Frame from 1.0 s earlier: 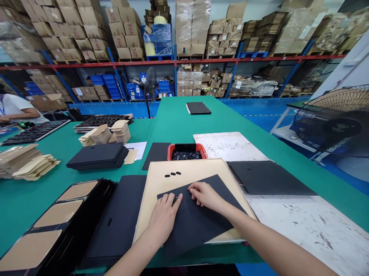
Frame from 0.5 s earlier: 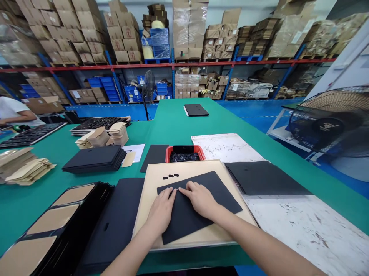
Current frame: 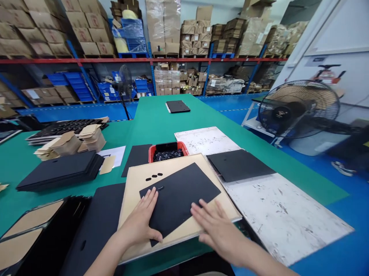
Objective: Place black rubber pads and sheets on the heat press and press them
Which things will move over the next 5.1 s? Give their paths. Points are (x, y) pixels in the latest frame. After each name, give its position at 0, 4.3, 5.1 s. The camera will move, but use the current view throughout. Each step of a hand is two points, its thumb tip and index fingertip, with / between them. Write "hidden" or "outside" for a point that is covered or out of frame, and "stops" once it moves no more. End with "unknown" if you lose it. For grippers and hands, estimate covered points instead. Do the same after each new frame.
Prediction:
black sheet with oval slot: (179, 199) (240, 166) (240, 166)
black three-window panel: (20, 242) (20, 242) outside
left hand: (161, 239)/(158, 193) (63, 246)/(78, 221) outside

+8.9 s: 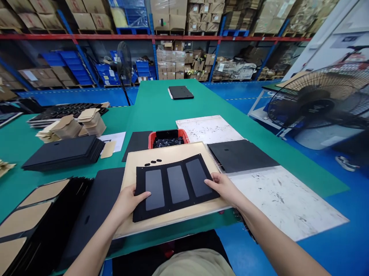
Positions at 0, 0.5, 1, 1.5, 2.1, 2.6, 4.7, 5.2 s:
black three-window panel: (176, 185) (180, 191) (182, 193) (181, 191) (170, 196) (170, 194) (167, 191) (167, 191)
left hand: (152, 191)/(149, 187) (154, 192)/(149, 189) (153, 191)/(147, 190) (151, 190)/(144, 191) (140, 197)/(138, 191) (140, 198)/(139, 190) (136, 190)/(143, 179) unknown

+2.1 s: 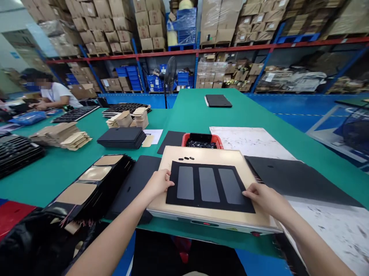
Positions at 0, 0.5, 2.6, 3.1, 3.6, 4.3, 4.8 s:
black three-window panel: (208, 185) (207, 184) (211, 176) stops
left hand: (173, 183)/(172, 178) (172, 185)/(172, 177) (169, 177)/(175, 170) unknown

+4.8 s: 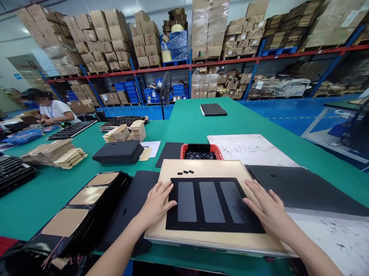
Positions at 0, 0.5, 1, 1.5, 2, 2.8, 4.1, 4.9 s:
black three-window panel: (211, 202) (211, 202) (214, 209) (220, 213) (231, 206) hidden hidden hidden
small black oval rubber pad: (191, 172) (191, 172) (191, 172) (191, 172) (191, 172) (191, 172) (188, 197) (202, 188)
left hand: (174, 200)/(173, 186) (167, 185)/(167, 189) (163, 192)/(167, 198) (187, 254)/(200, 228) (169, 219)/(181, 199) (199, 213)/(184, 187) (185, 200)/(187, 197) (180, 200)/(190, 192)
right hand: (246, 198)/(243, 183) (253, 213)/(248, 193) (249, 221)/(242, 207) (247, 228)/(240, 205) (265, 210)/(256, 207) (230, 194)/(234, 180) (193, 197)/(195, 197) (206, 186)/(208, 191)

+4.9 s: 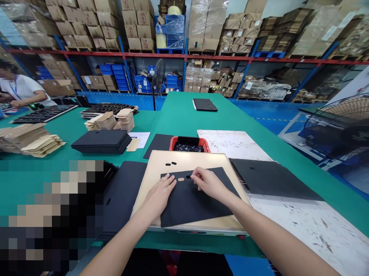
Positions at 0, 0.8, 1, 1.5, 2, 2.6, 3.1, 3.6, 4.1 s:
black sheet with oval slot: (196, 198) (198, 204) (198, 204) (197, 204) (197, 202) (197, 201) (198, 200) (199, 189) (199, 188)
small black oval rubber pad: (189, 177) (181, 183) (181, 183) (182, 182) (186, 178) stops
left hand: (166, 189)/(177, 182) (168, 199)/(177, 187) (168, 199)/(176, 187) (169, 195)/(179, 184) (168, 196)/(179, 182) (171, 192)/(183, 182) (169, 192)/(180, 182) (177, 218)/(177, 180) (183, 203)/(181, 178)
right hand: (193, 176)/(194, 180) (183, 182)/(186, 188) (184, 182)/(187, 188) (183, 183)/(187, 188) (192, 178)/(192, 182) (191, 178)/(190, 182) (191, 189)/(183, 183) (188, 252)/(182, 214) (248, 191)/(247, 184)

